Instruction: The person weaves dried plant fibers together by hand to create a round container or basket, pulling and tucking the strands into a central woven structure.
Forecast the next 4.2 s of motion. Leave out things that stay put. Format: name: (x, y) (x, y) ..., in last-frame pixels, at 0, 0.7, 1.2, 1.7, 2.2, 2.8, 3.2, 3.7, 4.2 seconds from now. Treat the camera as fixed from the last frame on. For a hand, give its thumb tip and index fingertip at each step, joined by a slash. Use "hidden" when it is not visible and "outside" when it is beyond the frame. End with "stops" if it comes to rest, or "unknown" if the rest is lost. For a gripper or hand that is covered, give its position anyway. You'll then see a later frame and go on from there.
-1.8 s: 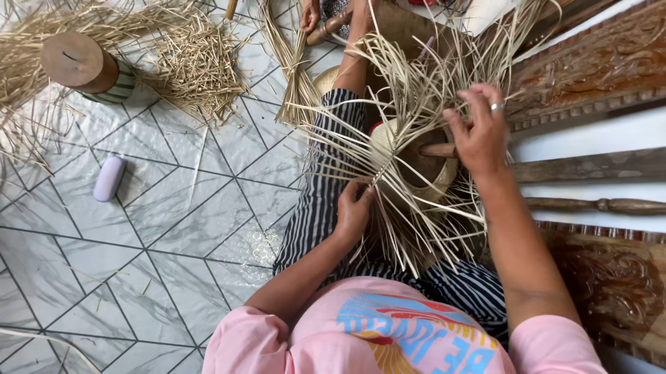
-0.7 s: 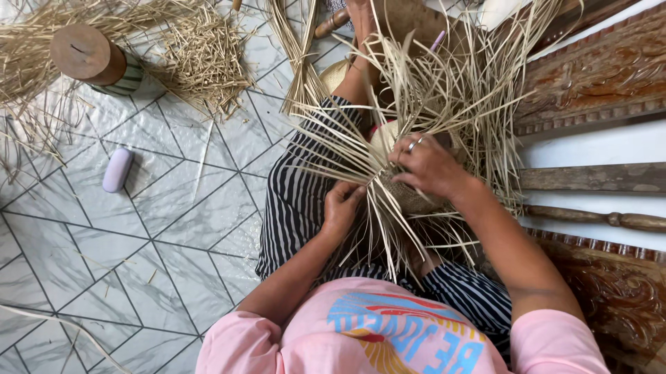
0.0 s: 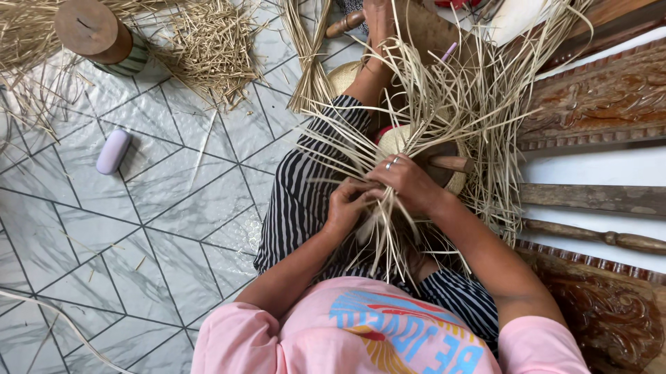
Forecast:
right hand: (369, 192)/(369, 183) (372, 191)/(373, 177) (379, 182)/(381, 182) (369, 184)/(372, 182) (363, 185)/(367, 179) (371, 196)/(366, 196) (405, 178)/(401, 166) (389, 186)/(387, 178) (381, 198)/(383, 197)

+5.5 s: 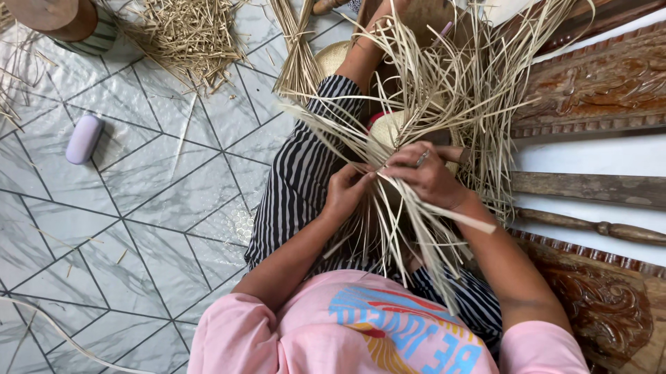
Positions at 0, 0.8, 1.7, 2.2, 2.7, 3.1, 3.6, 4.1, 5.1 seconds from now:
left hand: (373, 175)/(372, 169) (378, 177)/(375, 173) (381, 168)/(377, 171) (384, 166)/(384, 164) (390, 166)/(389, 163) (385, 166)/(384, 163) (390, 167)/(387, 162) (391, 161)/(388, 160) (386, 163)/(384, 155)
right hand: (390, 180)/(385, 174) (369, 176)/(371, 172) (383, 162)/(383, 156) (390, 171)/(388, 170) (392, 177)/(393, 174) (378, 154)/(380, 152) (385, 159)/(384, 155) (403, 167)/(399, 160) (382, 151)/(388, 152)

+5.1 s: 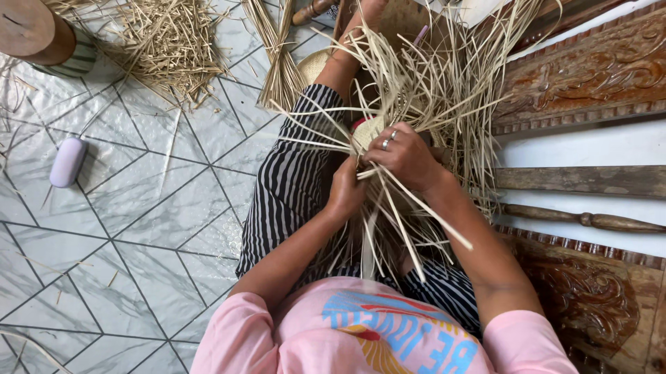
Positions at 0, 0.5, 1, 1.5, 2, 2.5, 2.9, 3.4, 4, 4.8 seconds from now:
left hand: (370, 169)/(368, 161) (378, 167)/(374, 163) (378, 161)/(372, 163) (378, 154)/(375, 160) (380, 159)/(378, 161) (377, 156)/(375, 161) (374, 167)/(372, 163) (377, 158)/(374, 157) stops
right hand: (366, 157)/(371, 157) (383, 172)/(385, 171) (369, 155)/(374, 151) (389, 163)/(388, 167) (359, 151)/(369, 149) (373, 156)/(373, 148) (363, 147)/(368, 145) (366, 145)/(374, 145) (392, 165)/(385, 163) (359, 139)/(365, 139)

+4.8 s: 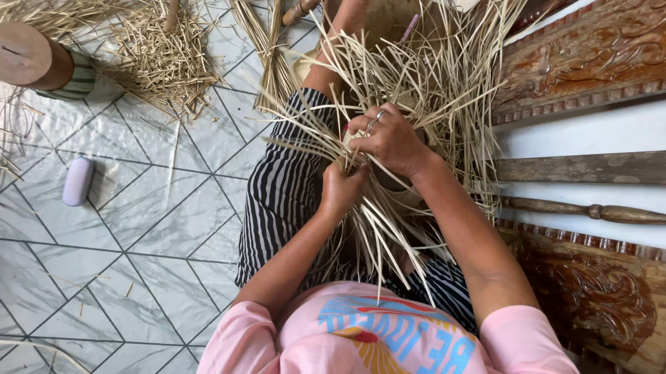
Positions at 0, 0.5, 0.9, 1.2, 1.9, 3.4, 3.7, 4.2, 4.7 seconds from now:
left hand: (367, 164)/(364, 167) (368, 160)/(365, 157) (372, 164)/(366, 162) (373, 160)/(367, 159) (370, 161)/(365, 157) (368, 153)/(361, 153) stops
right hand: (346, 146)/(353, 144) (356, 148)/(363, 144) (359, 140)/(366, 136) (395, 207)/(392, 209) (381, 149)/(381, 148) (393, 174)/(381, 176) (390, 180)/(380, 157) (393, 200)/(401, 202) (387, 192)/(382, 192)

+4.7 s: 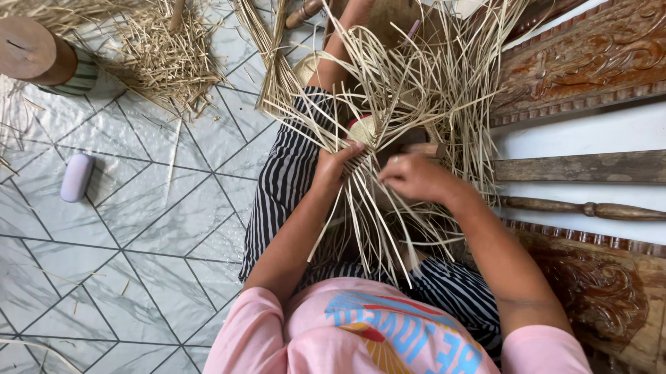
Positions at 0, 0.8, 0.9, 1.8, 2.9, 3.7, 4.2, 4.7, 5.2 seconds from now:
partly woven straw basket with loose strands: (379, 150) (381, 150) (381, 151) (380, 152) (384, 154) (392, 157) (388, 160) (378, 156) (389, 158)
left hand: (367, 146)/(360, 146) (353, 153)/(349, 168) (351, 164)/(336, 171) (384, 189)/(387, 169) (376, 189)/(384, 168) (369, 180)/(369, 159) (375, 271)/(373, 273) (241, 249)/(246, 246) (364, 159)/(380, 149)
right hand: (389, 187)/(384, 186) (387, 159)/(389, 154) (391, 143)/(391, 137) (364, 144)/(368, 145) (365, 143)/(367, 140) (389, 152)/(388, 146) (352, 139)/(353, 134) (365, 103)/(368, 93) (371, 158)/(372, 149)

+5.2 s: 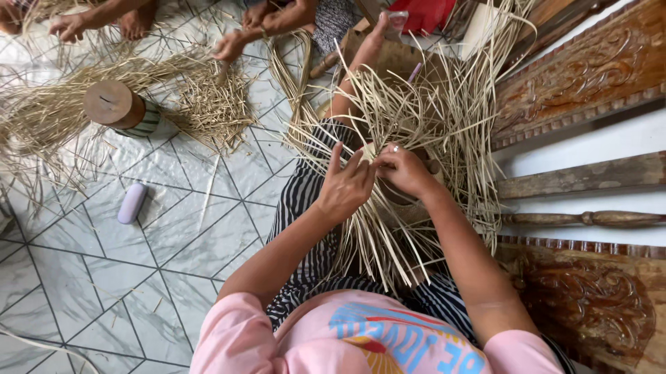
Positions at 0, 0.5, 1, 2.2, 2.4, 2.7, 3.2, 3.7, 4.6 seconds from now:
partly woven straw basket with loose strands: (387, 175) (381, 178) (376, 176) (373, 172) (373, 170) (375, 171) (377, 175) (376, 174) (372, 176)
left hand: (362, 173)/(375, 164) (298, 137)/(295, 143) (249, 178)/(252, 166) (348, 196)/(350, 193) (351, 196)/(351, 195) (347, 194)/(348, 195) (351, 194)/(350, 194) (351, 200)/(350, 195) (350, 197)/(357, 193)
right hand: (373, 177)/(373, 169) (368, 175)/(368, 171) (361, 187)/(363, 188) (373, 130)/(375, 100) (381, 159)/(372, 133) (391, 193)/(370, 163) (380, 166)/(382, 165) (370, 197)/(364, 188) (350, 206)/(354, 204)

